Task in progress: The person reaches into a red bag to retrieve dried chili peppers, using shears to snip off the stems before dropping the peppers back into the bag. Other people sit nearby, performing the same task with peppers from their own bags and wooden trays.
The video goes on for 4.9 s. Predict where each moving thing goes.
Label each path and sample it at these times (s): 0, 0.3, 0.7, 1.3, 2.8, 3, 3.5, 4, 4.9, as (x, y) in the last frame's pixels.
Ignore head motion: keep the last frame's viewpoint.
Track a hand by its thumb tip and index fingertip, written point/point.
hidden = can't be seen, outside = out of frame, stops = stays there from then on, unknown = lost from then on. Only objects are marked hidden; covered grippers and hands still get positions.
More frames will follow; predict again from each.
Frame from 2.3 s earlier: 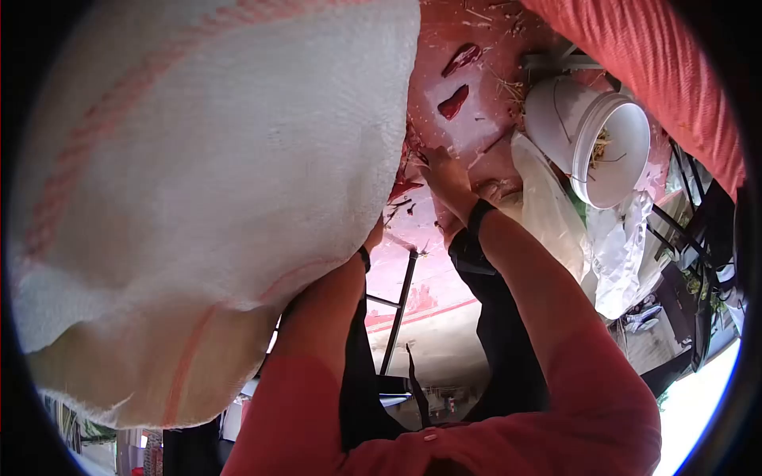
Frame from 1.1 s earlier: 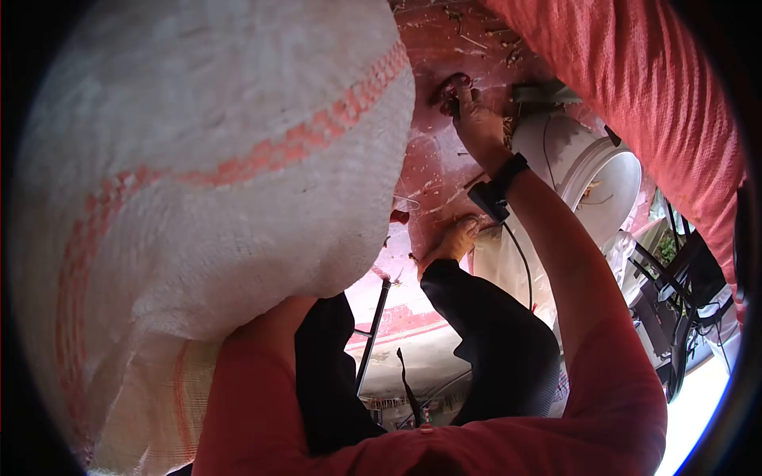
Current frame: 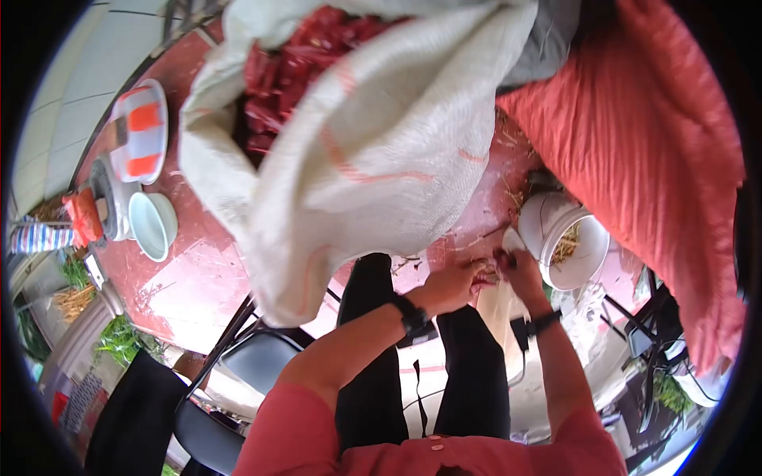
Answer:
red woven sack: (643, 167) (643, 167) (643, 167) (643, 167) (714, 138) hidden hidden hidden hidden
dried red chili pepper: (505, 258) (497, 402) outside hidden hidden hidden hidden hidden hidden
dried red chili pepper: (512, 261) (518, 398) outside hidden hidden hidden hidden hidden hidden
handful of dried red chili peppers: (482, 278) (270, 369) hidden hidden hidden hidden hidden hidden hidden
left hand: (476, 292)/(472, 276) (315, 423)/(319, 370) (359, 274)/(323, 179) (418, 401)/(498, 324) unknown
right hand: (499, 257)/(512, 265) (495, 414)/(508, 402) outside unknown

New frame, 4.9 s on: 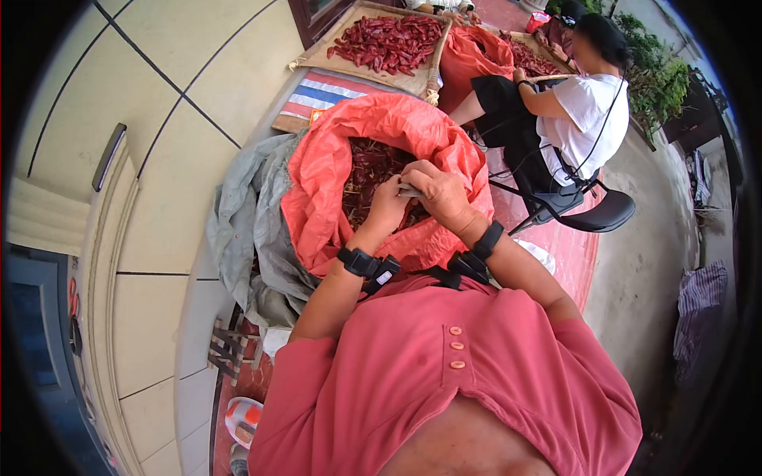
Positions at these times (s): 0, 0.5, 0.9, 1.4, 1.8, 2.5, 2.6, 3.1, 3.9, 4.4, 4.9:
small metal shears: (410, 190) (432, 173) (488, 176) (512, 249) (515, 262) (526, 257) (527, 256) (537, 251) (439, 174) (475, 196) (399, 196)
dried red chili pepper: (401, 190) (406, 191) (375, 214) (255, 250) (238, 261) (253, 245) (255, 243) hidden hidden hidden hidden
dried red chili pepper: hidden hidden hidden hidden hidden hidden hidden hidden (389, 174) (307, 200) (362, 193)
left hand: (415, 188)/(412, 185) (415, 199)/(408, 198) (377, 222)/(381, 207) (260, 253)/(256, 243) (240, 260)/(231, 257) (282, 244)/(280, 241) (266, 245)/(260, 238) (368, 191)/(368, 174) (380, 170)/(393, 163) (295, 200)/(303, 192) (357, 185)/(369, 177)
right hand: (411, 182)/(410, 178) (416, 173)/(417, 181) (470, 177)/(465, 178) (502, 253)/(500, 251) (508, 271)/(504, 262) (504, 292)/(503, 283) (505, 295)/(505, 286) (527, 251)/(524, 247) (424, 185)/(420, 173) (459, 202)/(455, 199) (377, 206)/(370, 185)

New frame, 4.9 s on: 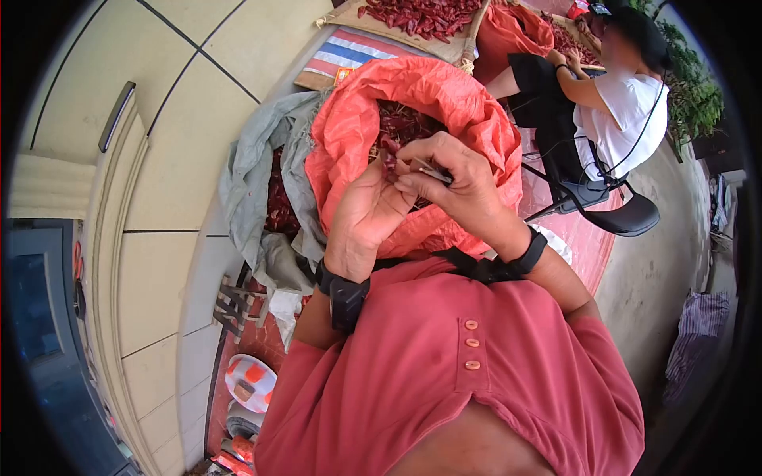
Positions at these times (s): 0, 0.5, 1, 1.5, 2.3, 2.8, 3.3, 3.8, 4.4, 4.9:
small metal shears: (433, 174) (430, 176) (517, 180) (516, 201) (474, 150) (483, 183) (507, 195) (505, 197) (475, 171) (439, 201)
dried red chili pepper: (391, 164) (392, 183) hidden hidden hidden hidden hidden hidden hidden hidden
dried red chili pepper: hidden hidden hidden hidden (439, 162) (447, 193) (474, 199) (473, 214) (443, 187) (331, 189)
left hand: (385, 153)/(399, 146) (376, 180)/(385, 180) (288, 179)/(289, 176) (422, 166)/(421, 158) (429, 170)/(436, 156) (435, 189)/(428, 175) (480, 199)/(472, 192) (477, 225)/(460, 218) (442, 197)/(433, 193) (409, 191)/(402, 191)
right hand: (408, 182)/(402, 157) (408, 185)/(402, 167) (501, 181)/(496, 175) (501, 198)/(497, 195) (452, 148)/(452, 140) (467, 184)/(466, 174) (488, 197)/(493, 187) (485, 200)/(489, 204) (457, 169)/(460, 179) (423, 194)/(426, 190)

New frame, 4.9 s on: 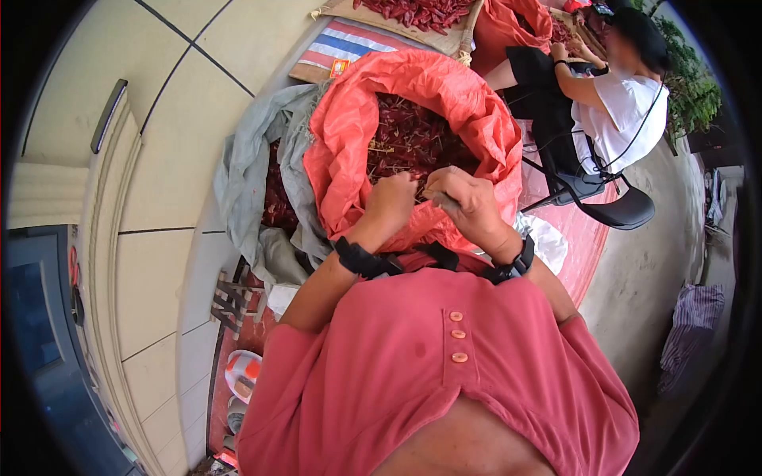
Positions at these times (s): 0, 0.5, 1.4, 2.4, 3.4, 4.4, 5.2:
small metal shears: (446, 200) (534, 217) (540, 221) (478, 151) (458, 144) (476, 155) (447, 162)
dried red chili pepper: (333, 186) (263, 190) hidden hidden hidden hidden hidden
dried red chili pepper: hidden hidden hidden (400, 136) (430, 162) (416, 174) (427, 170)
left hand: (412, 187)/(404, 186) (265, 195)/(258, 183) (387, 151)/(391, 139) (371, 137)/(377, 134) (438, 163)/(442, 169) (422, 170)/(429, 176) (427, 166)/(426, 166)
right hand: (430, 193)/(434, 189) (521, 220)/(523, 218) (529, 225)/(526, 214) (457, 155)/(456, 143) (433, 147)/(434, 146) (448, 158)/(446, 159) (439, 161)/(438, 154)

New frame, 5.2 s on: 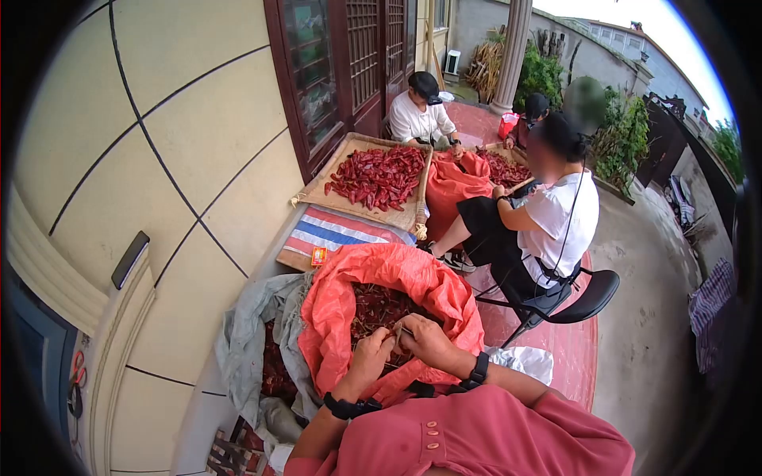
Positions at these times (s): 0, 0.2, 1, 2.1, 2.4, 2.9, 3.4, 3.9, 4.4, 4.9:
small metal shears: (407, 333) (422, 321) (488, 365) (506, 348) (456, 329) (426, 327) (451, 324) (456, 341) (475, 353) (451, 345)
dried red chili pepper: hidden hidden hidden (368, 328) (387, 323) (392, 334) (329, 341) hidden hidden hidden
left hand: (393, 339)/(393, 338) (391, 344)/(393, 342) (341, 351)/(344, 338) (369, 332)/(366, 326) (388, 330)/(384, 317) (393, 338)/(393, 324) (330, 353)/(334, 348) (335, 340)/(334, 332) (370, 308)/(366, 294) (372, 324)/(373, 318)
right hand: (401, 334)/(400, 329) (411, 328)/(407, 329) (483, 366)/(487, 368) (496, 346)/(497, 353) (438, 339)/(440, 334) (404, 334)/(407, 330) (439, 328)/(436, 329) (445, 347)/(444, 348) (465, 357)/(463, 358) (440, 347)/(439, 349)

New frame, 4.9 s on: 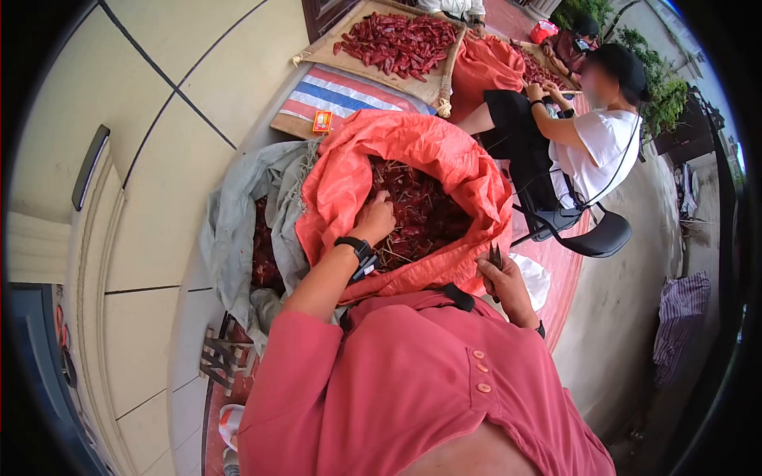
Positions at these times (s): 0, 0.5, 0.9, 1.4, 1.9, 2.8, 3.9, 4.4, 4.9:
small metal shears: (495, 259) (479, 211) (469, 228) (475, 222) (517, 232) (530, 277) (459, 212) (477, 221) (474, 231)
dried red chili pepper: hidden (445, 224) (437, 231) (450, 235) (423, 252) hidden hidden hidden hidden
dried red chili pepper: hidden hidden hidden hidden hidden hidden (430, 225) (448, 236) (444, 246)
left hand: (389, 210)/(390, 201) (443, 243)/(440, 236) (450, 239)/(440, 208) (454, 241)/(441, 238) (435, 257)/(432, 243) (389, 231)/(384, 224) (434, 219)/(429, 212) (459, 242)/(450, 239) (449, 252)/(437, 246)
right hand: (483, 260)/(480, 261) (460, 218)/(456, 211) (455, 230)/(457, 223) (457, 226)/(461, 230) (501, 226)/(499, 230) (523, 273)/(517, 274) (440, 223)/(439, 221) (457, 227)/(456, 226) (459, 231)/(456, 232)

